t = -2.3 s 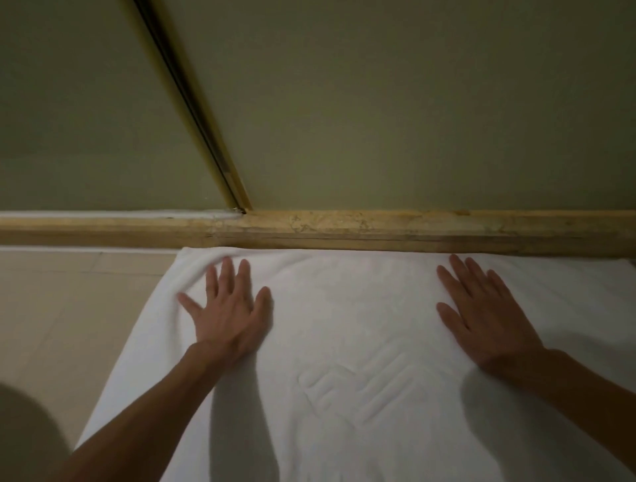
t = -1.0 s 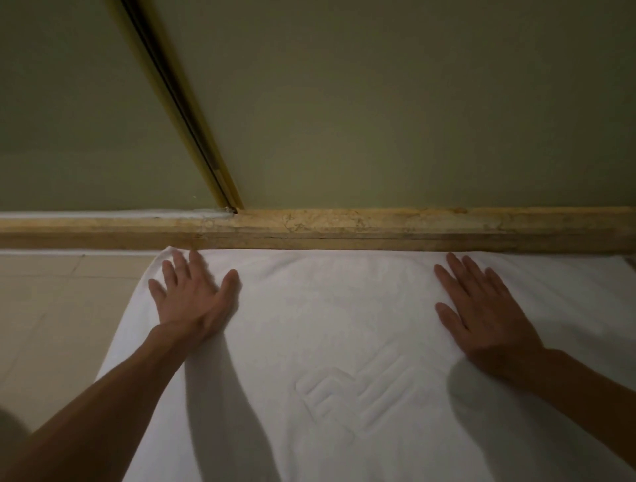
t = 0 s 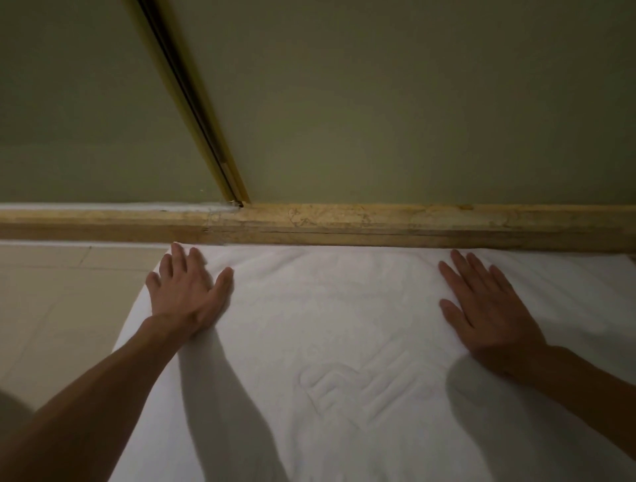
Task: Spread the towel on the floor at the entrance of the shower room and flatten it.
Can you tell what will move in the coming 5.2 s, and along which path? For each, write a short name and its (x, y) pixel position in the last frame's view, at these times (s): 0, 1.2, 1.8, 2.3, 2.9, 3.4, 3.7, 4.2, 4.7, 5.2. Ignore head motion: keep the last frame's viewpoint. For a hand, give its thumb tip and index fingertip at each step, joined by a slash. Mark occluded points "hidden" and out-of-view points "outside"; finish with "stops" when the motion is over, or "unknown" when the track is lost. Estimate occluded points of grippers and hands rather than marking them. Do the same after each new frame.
white embossed towel: (380, 422) (379, 430) (397, 434) (398, 437) (396, 424) (386, 425) (387, 425) (384, 426) (392, 449) (388, 438)
left hand: (229, 269)/(197, 253) (240, 286)/(211, 252) (356, 386)/(337, 325) (373, 387)/(347, 319) (402, 359)/(384, 305) (242, 347)/(227, 302) (190, 350)/(173, 309) (237, 357)/(213, 308) outside/(412, 422) (328, 481)/(315, 409)
right hand: (445, 299)/(442, 262) (445, 306)/(446, 265) (454, 401)/(457, 343) (450, 395)/(456, 337) (439, 385)/(447, 326) (443, 387)/(444, 326) (442, 386)/(444, 326) (439, 386)/(445, 330) outside/(435, 416) outside/(436, 414)

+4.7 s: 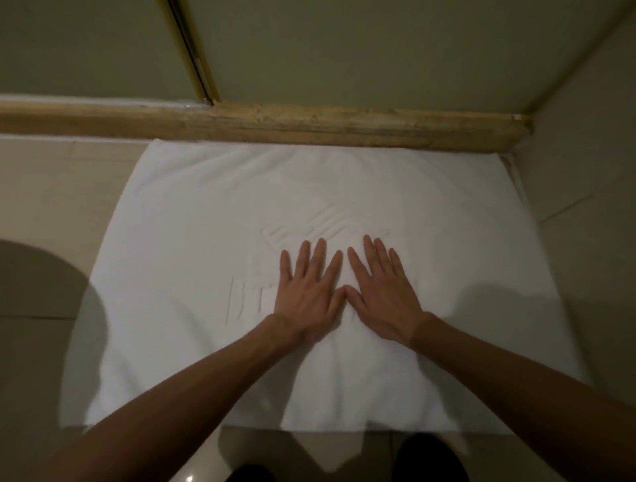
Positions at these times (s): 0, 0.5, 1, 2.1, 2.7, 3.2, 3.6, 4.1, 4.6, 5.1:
left hand: (347, 284)/(337, 248) (282, 279)/(274, 244) (171, 284)/(160, 253) (320, 348)/(313, 305) (172, 341)/(155, 302) (136, 355)/(123, 315) (220, 326)/(205, 280) (336, 257)/(334, 214) (374, 191)/(369, 158) (386, 186)/(382, 155)
right hand: (344, 283)/(353, 245) (348, 283)/(355, 248) (348, 282)/(355, 247) (334, 348)/(343, 310) (334, 347)/(344, 312) (333, 347)/(343, 311) (349, 334)/(355, 289) (378, 273)/(385, 240) (390, 204)/(396, 175) (412, 181)/(421, 156)

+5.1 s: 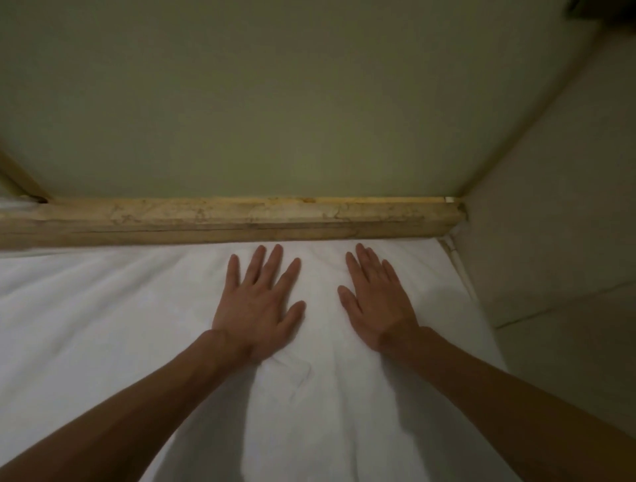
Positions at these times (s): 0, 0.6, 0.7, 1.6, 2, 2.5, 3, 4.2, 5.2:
white embossed towel: (209, 417) (205, 418) (204, 418) (213, 429) (215, 424) (212, 435) (205, 452) (202, 460) (209, 454)
left hand: (304, 299)/(298, 254) (303, 299)/(297, 254) (303, 299)/(297, 254) (341, 363)/(336, 302) (356, 351)/(351, 294) (385, 398)/(382, 329) outside/(423, 449) outside outside
right hand: (340, 283)/(348, 248) (415, 270)/(436, 247) (414, 271)/(438, 248) (371, 329)/(385, 287) (399, 306)/(419, 271) (424, 351)/(438, 312) outside/(490, 453) outside/(394, 481) outside

